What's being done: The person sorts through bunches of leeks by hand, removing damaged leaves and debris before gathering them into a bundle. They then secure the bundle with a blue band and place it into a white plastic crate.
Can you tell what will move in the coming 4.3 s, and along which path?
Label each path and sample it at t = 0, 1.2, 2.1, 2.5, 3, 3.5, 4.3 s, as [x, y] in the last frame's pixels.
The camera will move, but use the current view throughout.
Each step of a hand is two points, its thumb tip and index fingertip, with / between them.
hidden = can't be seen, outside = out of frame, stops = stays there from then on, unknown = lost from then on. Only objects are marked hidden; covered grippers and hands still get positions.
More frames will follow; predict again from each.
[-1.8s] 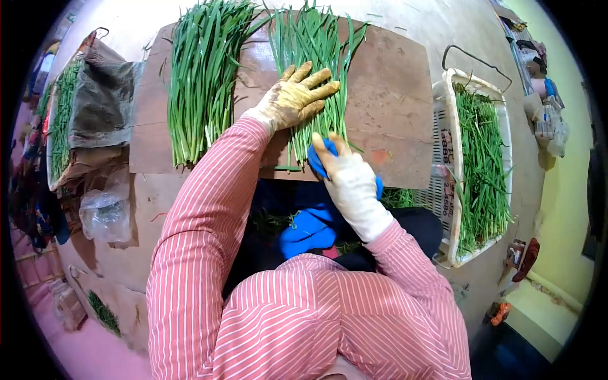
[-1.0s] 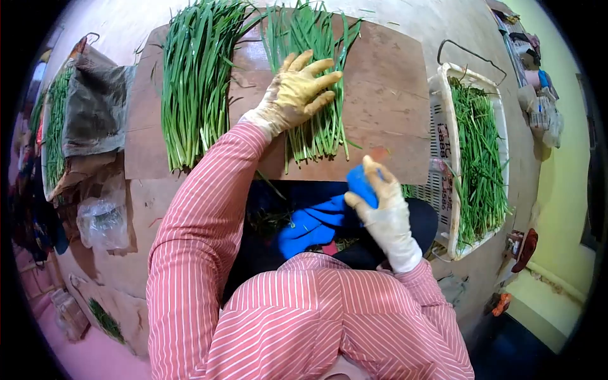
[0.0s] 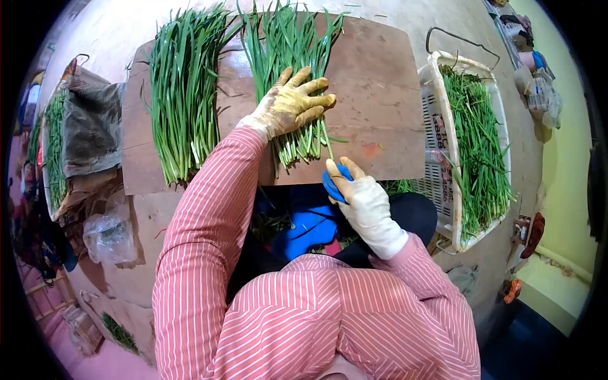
loose bunch of green leeks: [293, 76] [285, 68] [304, 57] [307, 65] [307, 79] [305, 76] [301, 72]
blue cloth: [335, 183] [368, 175] [380, 171] [382, 170] [382, 171] [362, 143] [287, 150]
left hand: [320, 110]/[333, 97] [307, 121]/[259, 80] [328, 88]/[325, 84] [324, 97]/[317, 104] [306, 106]/[286, 105] [312, 105]/[323, 82] [306, 107]/[324, 85]
right hand: [338, 183]/[331, 154] [356, 183]/[376, 154] [370, 176]/[392, 147] [368, 179]/[396, 147] [365, 177]/[392, 147] [346, 152]/[369, 110] [298, 157]/[285, 130]

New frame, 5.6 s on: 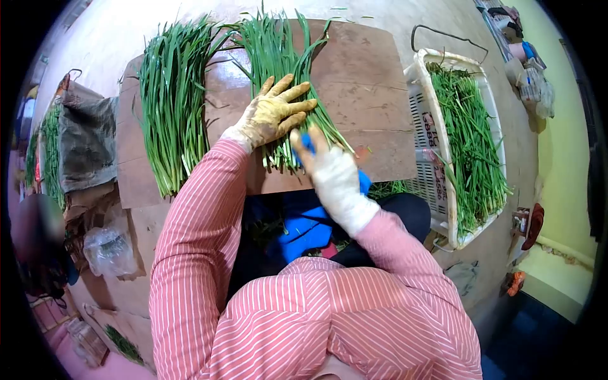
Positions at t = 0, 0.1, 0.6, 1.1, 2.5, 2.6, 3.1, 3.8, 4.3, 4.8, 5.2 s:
loose bunch of green leeks: [283, 85] [283, 84] [281, 88] [283, 89] [282, 85] [278, 87] [275, 90] [273, 95] [278, 88] stops
blue cloth: [308, 148] [315, 180] [326, 132] [326, 207] [343, 211] [336, 223] [332, 208] [271, 261] stops
small handful of green leeks: hidden hidden hidden hidden hidden hidden hidden hidden hidden [253, 128] [203, 129]
left hand: [303, 117]/[312, 101] [306, 118]/[311, 103] [293, 121]/[305, 107] [292, 120]/[304, 108] [309, 119]/[325, 107] [307, 123]/[321, 111] [301, 125]/[316, 112] [262, 143]/[244, 138] [275, 157]/[272, 150] [260, 149]/[268, 150] [213, 135]/[223, 135]
right hand: [318, 164]/[306, 136] [325, 189]/[311, 165] [317, 145]/[323, 106] [319, 230]/[305, 204] [339, 228]/[333, 198] [327, 240]/[319, 209] [332, 212]/[327, 183] [309, 136]/[315, 101] [262, 155]/[276, 168] [263, 171]/[271, 186] [282, 250]/[294, 240]

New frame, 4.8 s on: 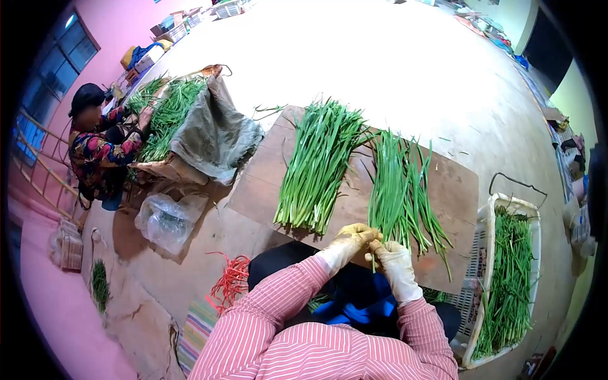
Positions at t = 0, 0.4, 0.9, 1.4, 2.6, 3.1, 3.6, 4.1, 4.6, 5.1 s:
loose bunch of green leeks: [401, 195] [401, 195] [399, 196] [401, 199] [401, 199] [401, 199] [401, 199] [401, 199] [403, 195] [422, 185]
small handful of green leeks: [377, 214] [344, 196] [351, 198] [360, 196] [368, 206] [351, 196] [358, 195] [366, 207] [363, 206] [366, 181]
left hand: [375, 230]/[376, 233] [349, 205]/[354, 208] [356, 215]/[362, 217] [361, 219]/[362, 226] [370, 223]/[373, 230] [355, 207]/[358, 216] [364, 219]/[367, 227] [374, 231]/[376, 238] [366, 227]/[371, 236] [370, 199]/[386, 200]
right hand: [373, 244]/[371, 256] [345, 307]/[357, 305] [412, 234]/[421, 216] [363, 246]/[372, 250] [359, 256]/[363, 261] [363, 269]/[360, 275] [370, 243]/[379, 253] [373, 274]/[372, 290] [368, 253]/[387, 225] [422, 221]/[440, 207]

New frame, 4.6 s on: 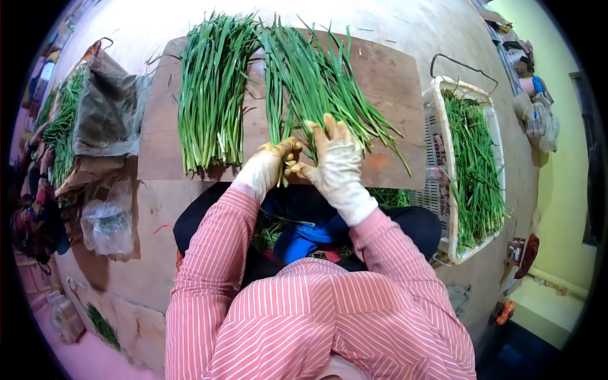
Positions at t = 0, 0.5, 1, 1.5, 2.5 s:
loose bunch of green leeks: [323, 87] [346, 74] [359, 85] stops
small handful of green leeks: [277, 114] [263, 81] [305, 96] [296, 100] [296, 93]
left hand: [289, 138]/[299, 147] [273, 101]/[299, 97] [318, 118]/[335, 134] [333, 130]/[335, 135] [314, 121]/[333, 136]
right hand: [300, 168]/[312, 128] [357, 114]/[375, 94] [325, 151]/[326, 172] [325, 162]/[337, 164] [329, 147]/[333, 157]

